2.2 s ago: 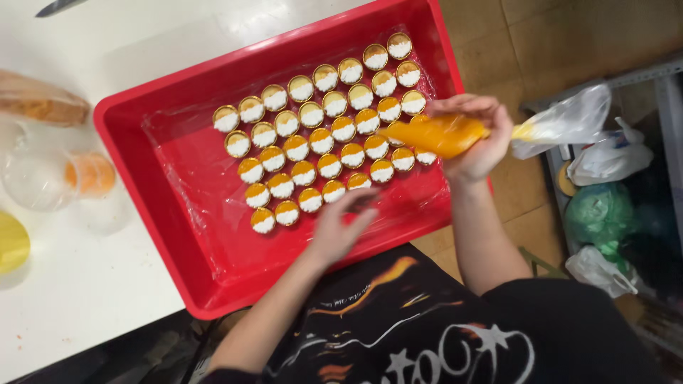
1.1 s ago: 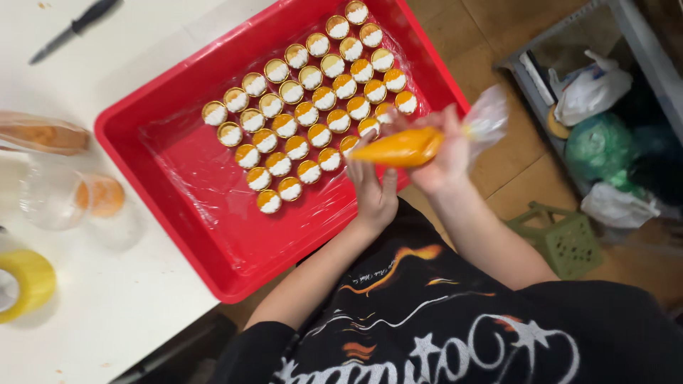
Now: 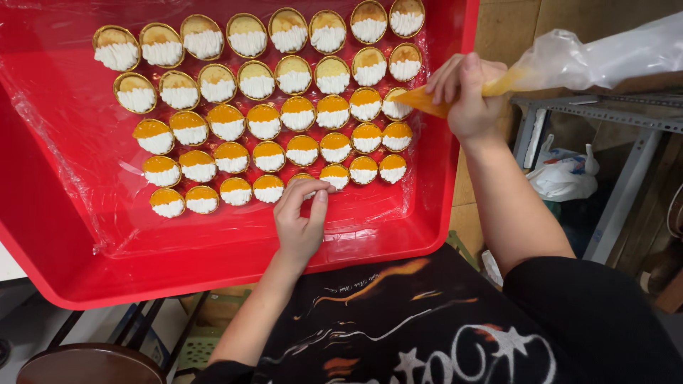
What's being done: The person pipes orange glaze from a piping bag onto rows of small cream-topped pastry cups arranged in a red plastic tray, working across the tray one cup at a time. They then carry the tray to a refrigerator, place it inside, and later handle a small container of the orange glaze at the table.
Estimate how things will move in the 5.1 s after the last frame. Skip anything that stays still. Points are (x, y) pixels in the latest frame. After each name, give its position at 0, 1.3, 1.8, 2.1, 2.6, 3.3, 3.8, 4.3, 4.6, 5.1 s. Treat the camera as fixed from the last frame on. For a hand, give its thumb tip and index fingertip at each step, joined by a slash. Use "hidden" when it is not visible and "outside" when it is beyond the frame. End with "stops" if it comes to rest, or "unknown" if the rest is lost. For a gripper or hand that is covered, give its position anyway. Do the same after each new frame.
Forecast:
piping bag of orange glaze: (502, 81) (503, 72) (508, 66) (502, 70) (494, 69) (488, 71) (535, 104) (386, 117) (352, 92) (331, 68)
left hand: (323, 189)/(325, 185) (321, 183)/(323, 179) (325, 180)/(327, 176) (326, 181)/(328, 177) (326, 183)/(328, 178) (326, 184)/(328, 178) (376, 193)/(375, 172) (326, 118)/(341, 109) (293, 114)/(318, 110) (271, 168)/(271, 152)
right hand: (474, 56)/(456, 100) (477, 43)/(454, 86) (478, 40)/(456, 83) (474, 43)/(456, 82) (468, 48)/(454, 87) (451, 53)/(445, 79) (564, 62)/(517, 101) (362, 113)/(351, 85) (377, 43)/(343, 92) (288, 45)/(292, 94)

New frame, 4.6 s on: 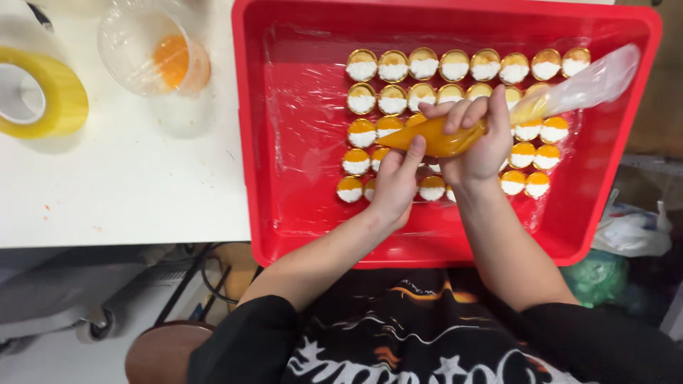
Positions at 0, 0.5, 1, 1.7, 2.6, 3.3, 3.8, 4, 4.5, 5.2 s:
piping bag of orange glaze: (475, 126) (477, 105) (473, 98) (476, 93) (474, 90) (476, 93) (495, 102) (493, 100) (498, 99) (502, 99)
left hand: (416, 140)/(432, 140) (384, 185)/(384, 171) (388, 189)/(389, 175) (386, 189)/(387, 175) (384, 190)/(385, 176) (381, 189)/(382, 174) (377, 190)/(379, 175) stops
right hand: (506, 90)/(472, 125) (445, 86)/(428, 124) (436, 81)/(422, 120) (440, 73)/(426, 114) (438, 74)/(428, 115) (439, 79)/(431, 117) (461, 83)/(445, 121) (459, 81)/(443, 121) (470, 77)/(449, 117) (473, 77)/(453, 118)

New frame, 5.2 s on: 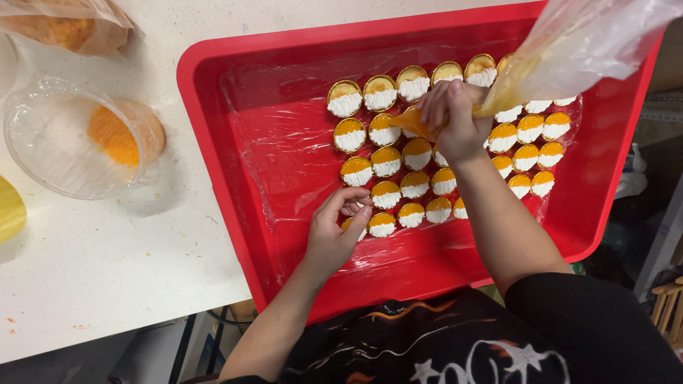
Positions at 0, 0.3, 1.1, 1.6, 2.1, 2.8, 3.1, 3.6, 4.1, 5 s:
piping bag of orange glaze: (493, 100) (495, 101) (512, 104) (510, 104) (509, 102) (512, 97) (512, 99) (512, 97) (511, 100) (522, 103)
left hand: (368, 210)/(367, 194) (366, 211)/(365, 195) (363, 208)/(363, 194) (360, 209)/(359, 195) (360, 209)/(360, 195) (358, 210)/(358, 196) (356, 210)/(356, 196) (354, 209)/(354, 196) (351, 208)/(351, 195) (343, 204)/(343, 191)
right hand: (459, 81)/(442, 124) (461, 82)/(446, 125) (477, 85)/(457, 124) (475, 83)/(456, 123) (478, 79)/(458, 121) (485, 73)/(462, 114) (483, 78)/(465, 119) (486, 73)/(465, 113) (485, 77)/(465, 113) (494, 82)/(472, 118)

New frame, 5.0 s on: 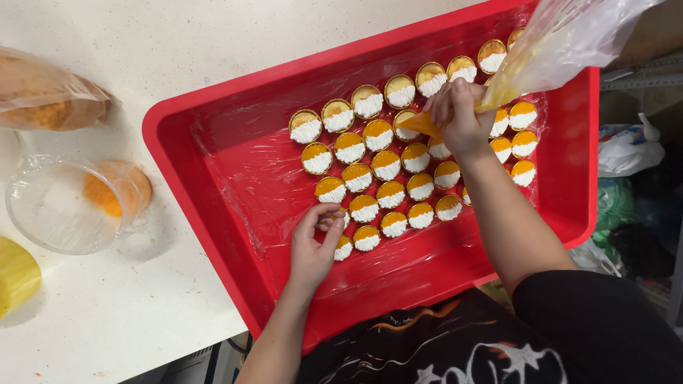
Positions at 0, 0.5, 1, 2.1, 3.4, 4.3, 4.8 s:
piping bag of orange glaze: (492, 97) (494, 95) (497, 90) (501, 89) (514, 84) stops
left hand: (339, 221)/(338, 208) (340, 222)/(338, 209) (340, 222)/(338, 209) (339, 223)/(336, 209) (304, 226)/(301, 215) stops
right hand: (461, 81)/(448, 118) (465, 77)/(453, 113) (470, 70)/(457, 107) (474, 68)/(461, 104) (482, 68)/(468, 107) (488, 59)/(472, 99) (490, 61)/(473, 100)

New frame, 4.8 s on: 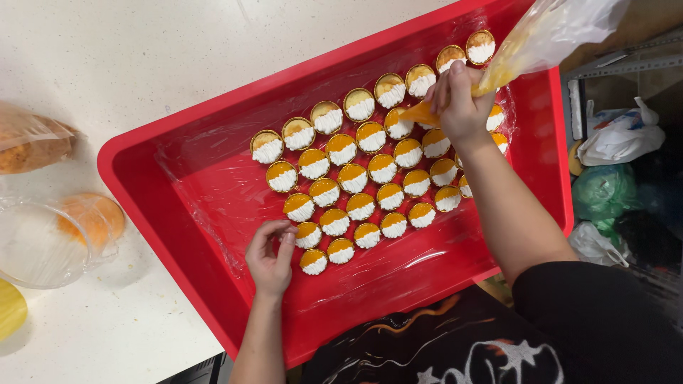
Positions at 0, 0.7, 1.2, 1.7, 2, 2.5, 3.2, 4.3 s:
piping bag of orange glaze: (489, 81) (490, 79) (492, 80) (507, 78) (523, 101) (533, 132) (516, 108) (445, 169)
left hand: (290, 234)/(287, 224) (285, 236)/(282, 226) (285, 237)/(282, 226) (278, 233)/(274, 224) (319, 222)/(317, 213) (498, 139)/(491, 112) (415, 140)/(446, 117) (464, 181)/(451, 169)
right hand: (461, 63)/(449, 102) (464, 60)/(451, 99) (464, 60)/(452, 100) (482, 58)/(465, 93) (558, 66)/(515, 81) (559, 89)/(506, 99) (531, 100)/(468, 77) (478, 185)/(448, 130)

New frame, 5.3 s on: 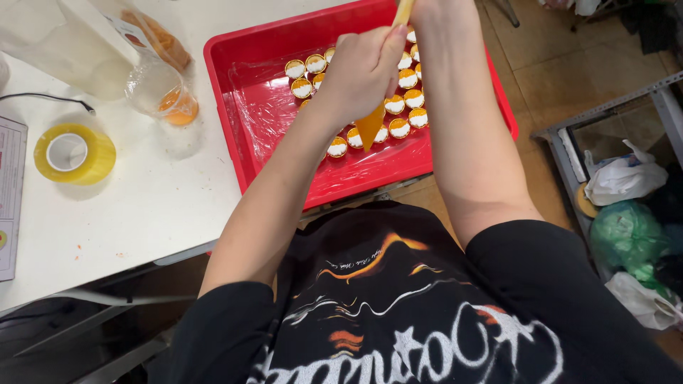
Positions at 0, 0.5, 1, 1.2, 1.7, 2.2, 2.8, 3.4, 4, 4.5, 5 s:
piping bag of orange glaze: (391, 48) (383, 54) (394, 56) (405, 88) (439, 120) (442, 102) (446, 119) (494, 106) (467, 67) stops
left hand: (403, 27)/(393, 65) (381, 71)/(375, 112) (397, 50)/(395, 82) (410, 72)/(422, 97) (417, 170)/(421, 155) (407, 100)/(413, 78) (405, 133)/(411, 108) (404, 169)/(401, 130) (329, 224)/(325, 215) (323, 228)/(320, 222) (333, 219)/(330, 214)

